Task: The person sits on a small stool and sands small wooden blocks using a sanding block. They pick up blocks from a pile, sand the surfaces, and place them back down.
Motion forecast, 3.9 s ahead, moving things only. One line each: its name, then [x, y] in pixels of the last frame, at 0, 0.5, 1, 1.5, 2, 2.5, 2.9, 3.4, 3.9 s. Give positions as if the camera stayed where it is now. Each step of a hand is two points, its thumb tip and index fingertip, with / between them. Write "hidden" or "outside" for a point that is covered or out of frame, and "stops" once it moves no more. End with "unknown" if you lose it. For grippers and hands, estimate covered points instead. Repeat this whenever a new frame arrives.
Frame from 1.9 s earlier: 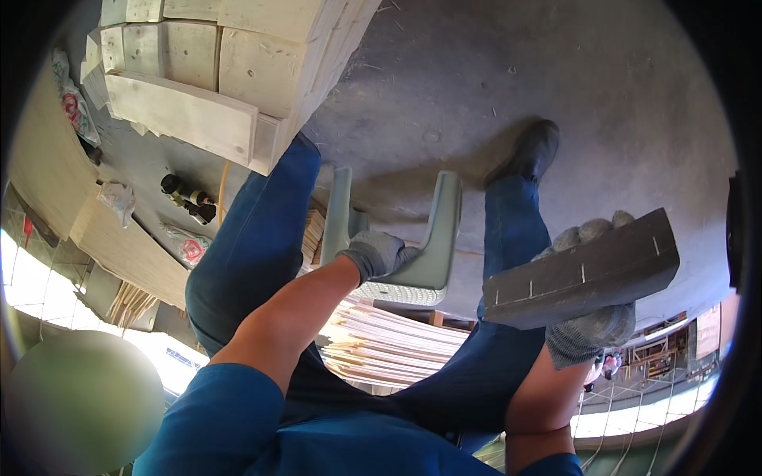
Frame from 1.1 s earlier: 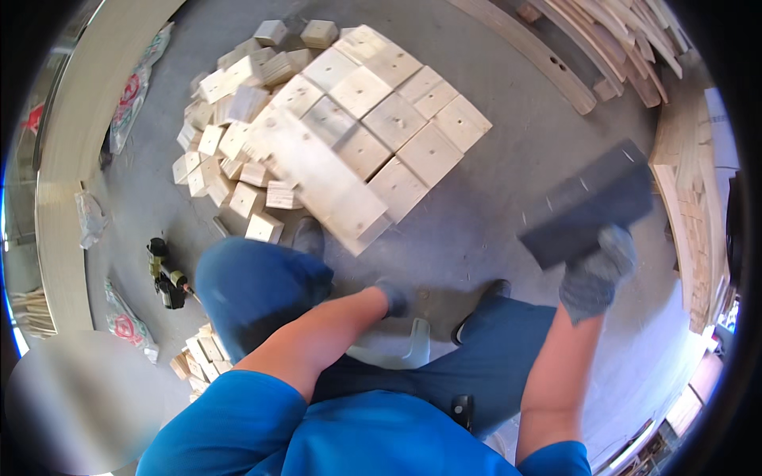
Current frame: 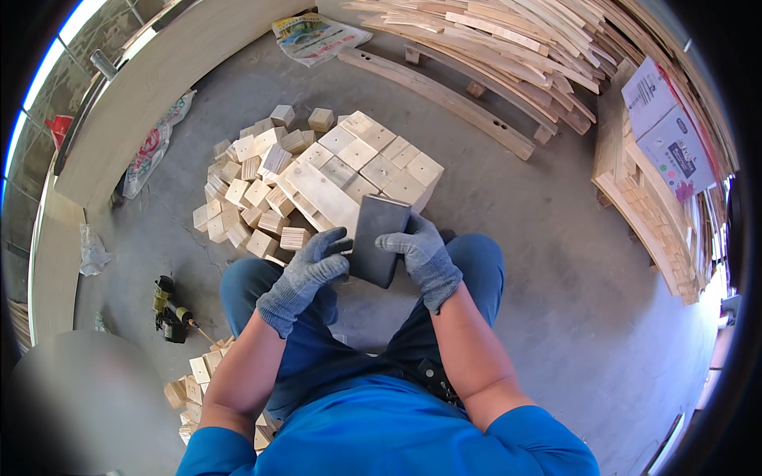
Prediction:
dark gray sanding block: [379, 240] [338, 164] [250, 132] [248, 134] [254, 138] [262, 133] [266, 133] [270, 132] [273, 132]
short flat wooden plank: [321, 196] [321, 196] [319, 194] [347, 171] [370, 174] [367, 173] [361, 174] stops
left hand: [345, 261]/[347, 234] [318, 175]/[324, 166] [253, 159]/[247, 144] [246, 163]/[243, 146] [247, 169]/[246, 150] [261, 161]/[252, 143] [258, 151]/[257, 140] [260, 156]/[257, 139] [259, 145]/[259, 140]
right hand: [378, 240]/[379, 216] [404, 184]/[404, 179] [336, 229]/[344, 189] [352, 204]/[368, 172] [366, 201]/[389, 180] [366, 205]/[391, 178] [360, 209]/[385, 184] stops

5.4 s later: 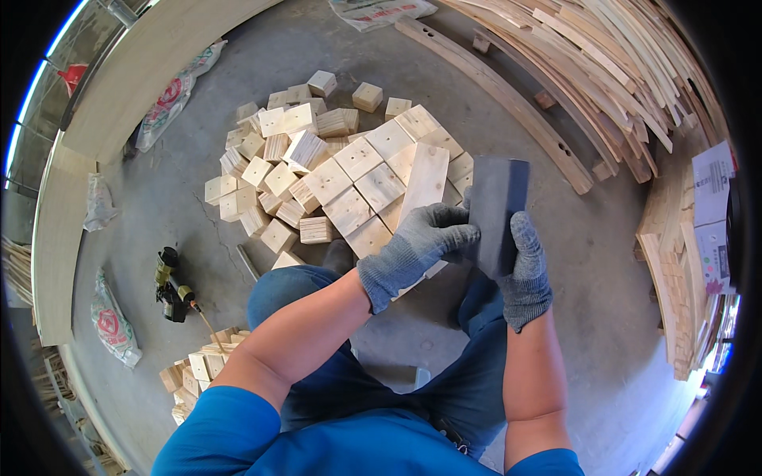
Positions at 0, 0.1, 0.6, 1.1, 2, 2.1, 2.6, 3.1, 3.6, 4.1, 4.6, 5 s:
dark gray sanding block: [498, 214] [495, 213] [536, 202] [532, 203] [536, 228] [536, 231] [529, 231] [528, 228] [511, 217] [500, 203] [514, 198] [519, 201]
small layered wooden block: [305, 151] [305, 151] [305, 151] [305, 151] [305, 153] [307, 152] [303, 152] [287, 141] [398, 183] [454, 206] [419, 217] [423, 221]
left hand: [476, 232]/[472, 221] [473, 231]/[467, 220] [407, 205]/[403, 180] [298, 163]/[264, 144] [303, 157]/[279, 146] [306, 150]/[284, 138] [303, 166]/[288, 150] [288, 156]/[266, 128] [388, 211]/[357, 141] [435, 235]/[432, 174] [403, 250]/[396, 183] [389, 243]/[396, 213]
right hand: [520, 211]/[488, 190] [514, 207]/[488, 187] [559, 196]/[533, 180] [557, 196]/[529, 182] [558, 223]/[530, 207] [558, 226]/[530, 210] [549, 226]/[523, 211] [548, 224]/[522, 203] [526, 212]/[507, 189] [506, 192]/[498, 182] [521, 186]/[508, 178] [524, 187]/[513, 181]

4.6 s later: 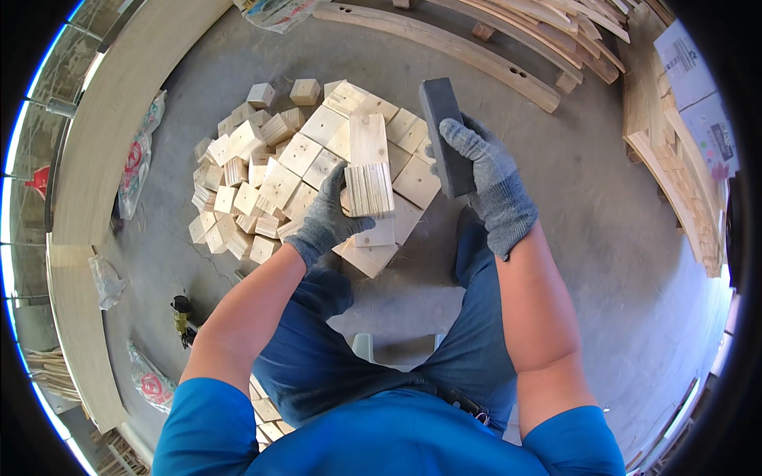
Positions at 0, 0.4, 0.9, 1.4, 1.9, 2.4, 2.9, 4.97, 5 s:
dark gray sanding block: [448, 137] [455, 137] [443, 140] [451, 142] [454, 143] [451, 144] [465, 153] [383, 229] [382, 227]
small layered wooden block: [369, 189] [366, 192] [366, 192] [366, 192] [366, 192] [366, 192] [371, 188] [391, 189] [390, 188]
left hand: [371, 226]/[343, 163] [350, 224]/[346, 193] [348, 213]/[350, 206] [370, 256]/[361, 248] [359, 278]/[378, 260] [359, 230]/[342, 166] [361, 228]/[337, 162] [400, 228]/[365, 181] [400, 228]/[365, 181]
right hand: [444, 122]/[439, 119] [449, 121]/[445, 120] [434, 125]/[436, 122] [445, 129]/[446, 124] [446, 132]/[448, 123] [443, 134]/[449, 125] [455, 146]/[463, 132] [385, 254]/[373, 215] [385, 254]/[373, 215]

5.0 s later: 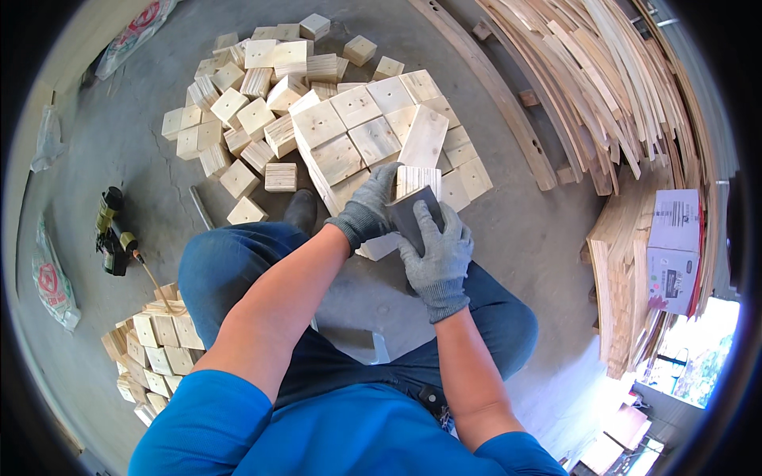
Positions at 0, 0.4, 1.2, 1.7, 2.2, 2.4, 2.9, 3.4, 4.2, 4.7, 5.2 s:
dark gray sanding block: [418, 218] [422, 177] [418, 215] [427, 141] [421, 195] [434, 139] [510, 201] [499, 200] [505, 199] [487, 209] [427, 209]
left hand: [414, 224]/[402, 166] [410, 221]/[398, 165] [412, 223]/[403, 168] [407, 224]/[397, 167] [415, 222]/[403, 167] [406, 222]/[398, 166] [401, 226]/[390, 159] [401, 214]/[414, 152] [396, 236]/[428, 209] [396, 226]/[395, 154] [409, 229]/[408, 168]
right hand: [404, 243]/[419, 204] [412, 195]/[426, 157] [404, 242]/[422, 202] [415, 160]/[431, 128] [409, 218]/[423, 180] [425, 156]/[441, 124] [497, 214]/[521, 188] [486, 217]/[514, 194] [492, 217]/[520, 193] [475, 231]/[503, 199] [415, 237]/[432, 196]

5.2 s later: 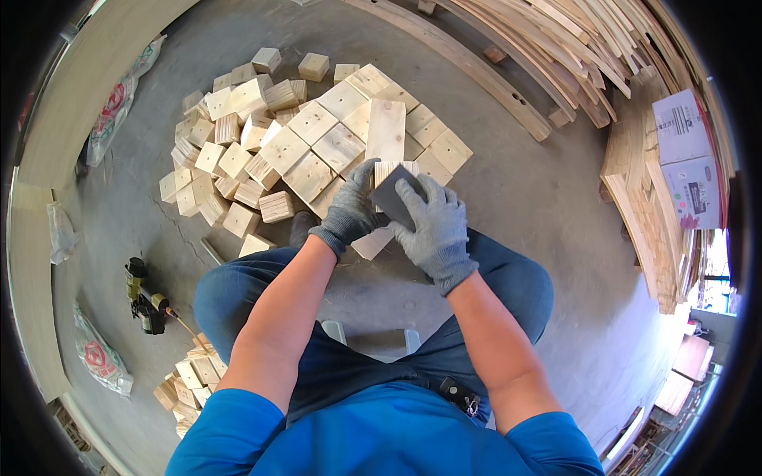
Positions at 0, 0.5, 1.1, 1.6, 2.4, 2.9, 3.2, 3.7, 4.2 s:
dark gray sanding block: [400, 196] [406, 164] [393, 134] [404, 211] [411, 219] [405, 151] [401, 221] [435, 137] [492, 164]
small layered wooden block: [392, 177] [392, 190] [397, 188] [402, 178] [404, 180] [396, 190] [403, 180] [404, 187] [395, 185]
right hand: [398, 227]/[401, 183] [400, 187]/[410, 147] [387, 154]/[397, 119] [400, 239]/[409, 197] [405, 248]/[415, 205] [399, 175]/[410, 136] [397, 250]/[404, 207] [429, 156]/[444, 121] [479, 188]/[502, 151]

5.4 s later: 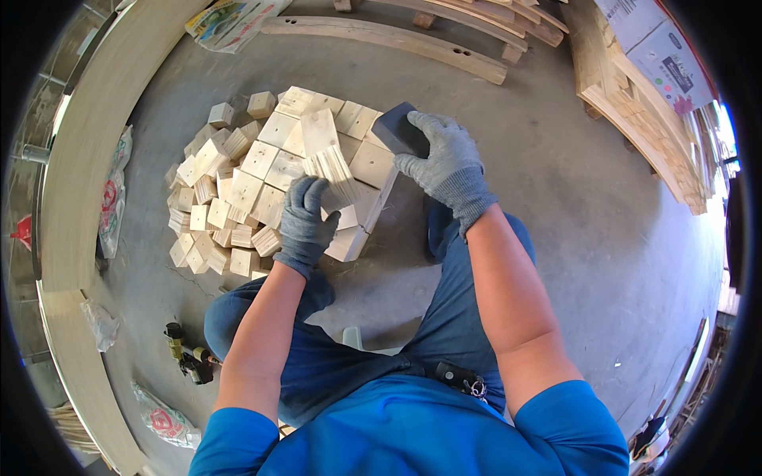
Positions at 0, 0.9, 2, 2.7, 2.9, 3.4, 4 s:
dark gray sanding block: [402, 132] [350, 196] [358, 177] [354, 173] [365, 152] [376, 180] [390, 153]
small layered wooden block: [332, 178] [339, 177] [349, 183] stops
left hand: [334, 214]/[325, 181] [357, 212]/[323, 168] [358, 212]/[328, 171] [360, 212]/[327, 169] [362, 212]/[330, 167] [361, 210]/[329, 167] [358, 216]/[323, 167]
right hand: [400, 159]/[415, 116] [360, 226]/[351, 182] [364, 202]/[357, 163] [366, 200]/[352, 160] [368, 178]/[362, 136] [379, 208]/[377, 165] [386, 174]/[397, 136]

